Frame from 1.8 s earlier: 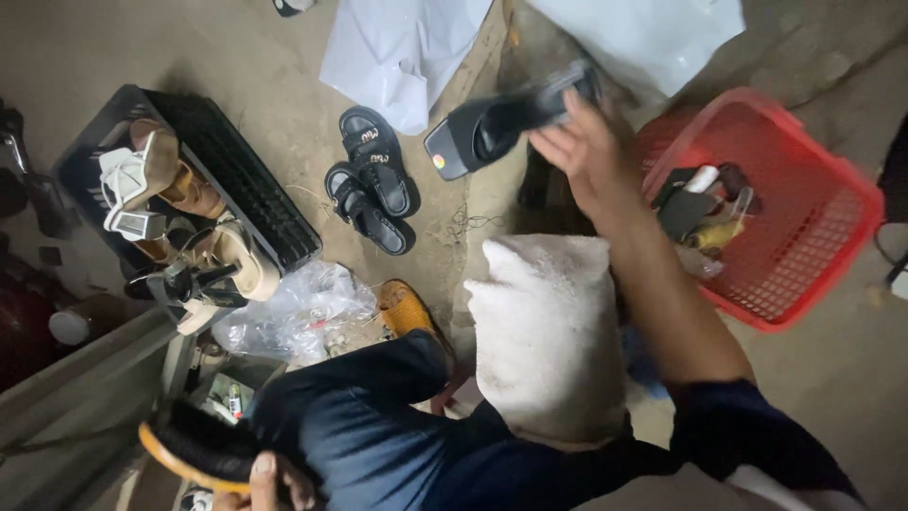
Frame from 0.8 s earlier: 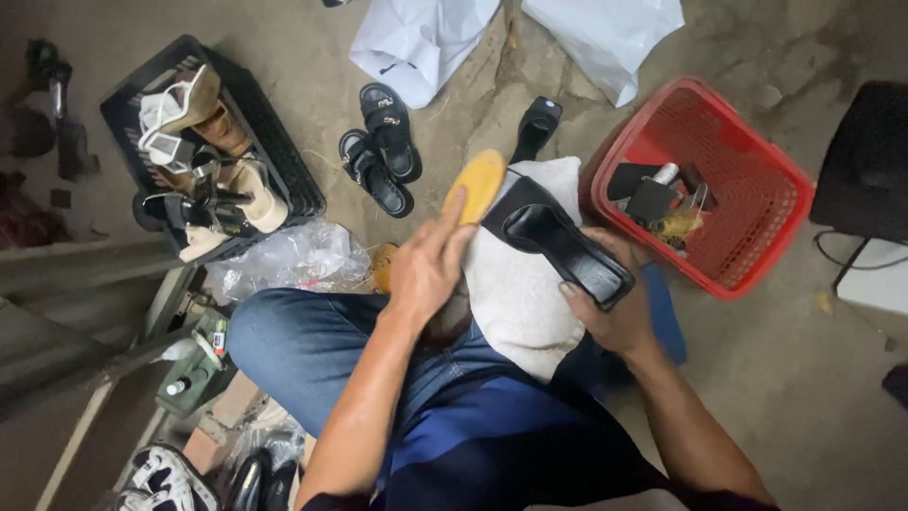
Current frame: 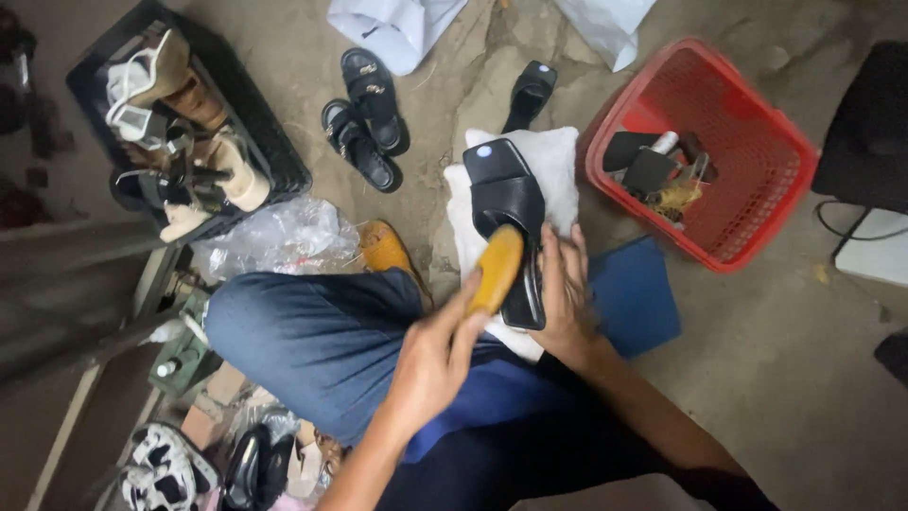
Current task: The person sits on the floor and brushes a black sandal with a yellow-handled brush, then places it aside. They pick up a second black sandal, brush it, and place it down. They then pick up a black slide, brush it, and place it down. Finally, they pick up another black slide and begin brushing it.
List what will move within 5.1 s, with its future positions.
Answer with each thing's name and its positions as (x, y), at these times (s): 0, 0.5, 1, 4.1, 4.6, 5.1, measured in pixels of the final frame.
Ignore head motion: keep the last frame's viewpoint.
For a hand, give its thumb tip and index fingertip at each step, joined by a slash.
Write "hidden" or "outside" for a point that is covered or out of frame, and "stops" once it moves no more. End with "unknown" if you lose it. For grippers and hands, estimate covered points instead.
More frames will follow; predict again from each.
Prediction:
yellow-handled shoe brush: (495, 273) (497, 252) (495, 288) hidden (175, 293) (199, 256)
black square-toe heeled sandal: (506, 220) (503, 211) (508, 210) (521, 114) stops
white plastic bag: (607, 26) (607, 26) hidden outside (560, 5) (563, 17)
left hand: (480, 318)/(476, 272) (495, 284)/(486, 241) (484, 336)/(476, 292) unknown
right hand: (501, 289)/(549, 233) (506, 285)/(540, 224) (537, 252)/(553, 223) (531, 49)/(549, 35) (550, 50)/(562, 37) (566, 49)/(578, 42)

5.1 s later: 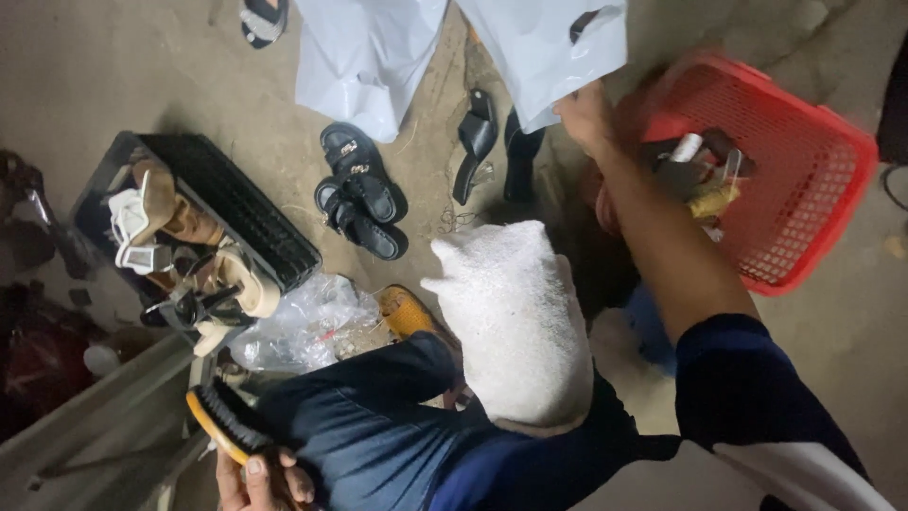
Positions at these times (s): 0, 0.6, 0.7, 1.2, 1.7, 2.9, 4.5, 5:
yellow-handled shoe brush: (227, 423) (241, 414) (245, 411) (268, 431) (257, 416) (216, 495) (235, 488) (225, 482)
black square-toe heeled sandal: (521, 159) (521, 159) (521, 159) (521, 159) (521, 159) (521, 159) outside outside
black square-toe heeled sandal: (474, 143) (474, 143) (474, 143) (474, 143) (474, 143) (474, 143) (554, 32) outside
white plastic bag: (546, 50) (555, 25) (558, 22) (560, 18) (553, 0) (530, 23) stops
left hand: (254, 466)/(220, 437) (265, 456)/(236, 428) (268, 456)/(235, 430) (258, 439)/(279, 422) (286, 458)/(248, 427) outside outside/(261, 494) unknown
right hand: (556, 87)/(568, 72) (534, 76)/(538, 74) (528, 76)/(533, 75) (547, 66)/(551, 70) (561, 99)/(564, 105) (543, 131)/(551, 111) outside outside

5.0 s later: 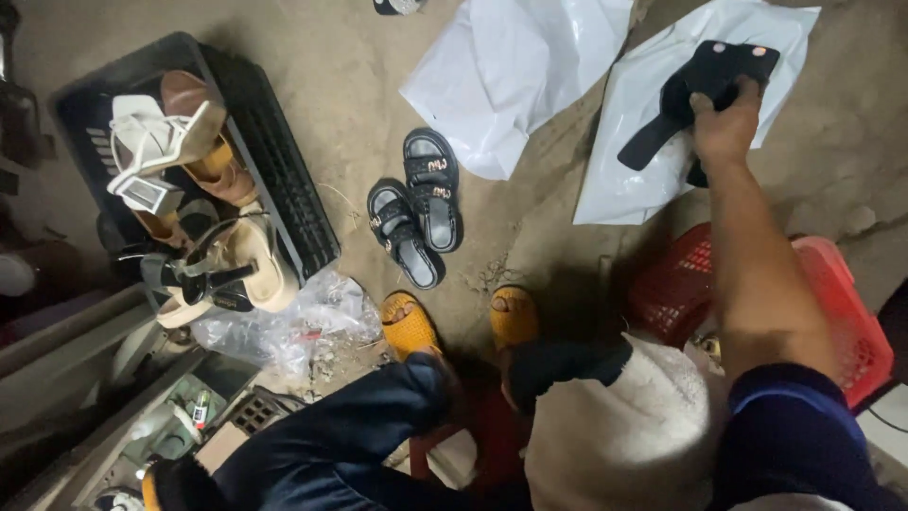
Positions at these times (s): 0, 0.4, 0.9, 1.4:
yellow-handled shoe brush: outside outside (148, 506) (222, 336)
right hand: (697, 98)/(735, 80) (690, 160)/(686, 156) (559, 199)/(577, 169) unknown

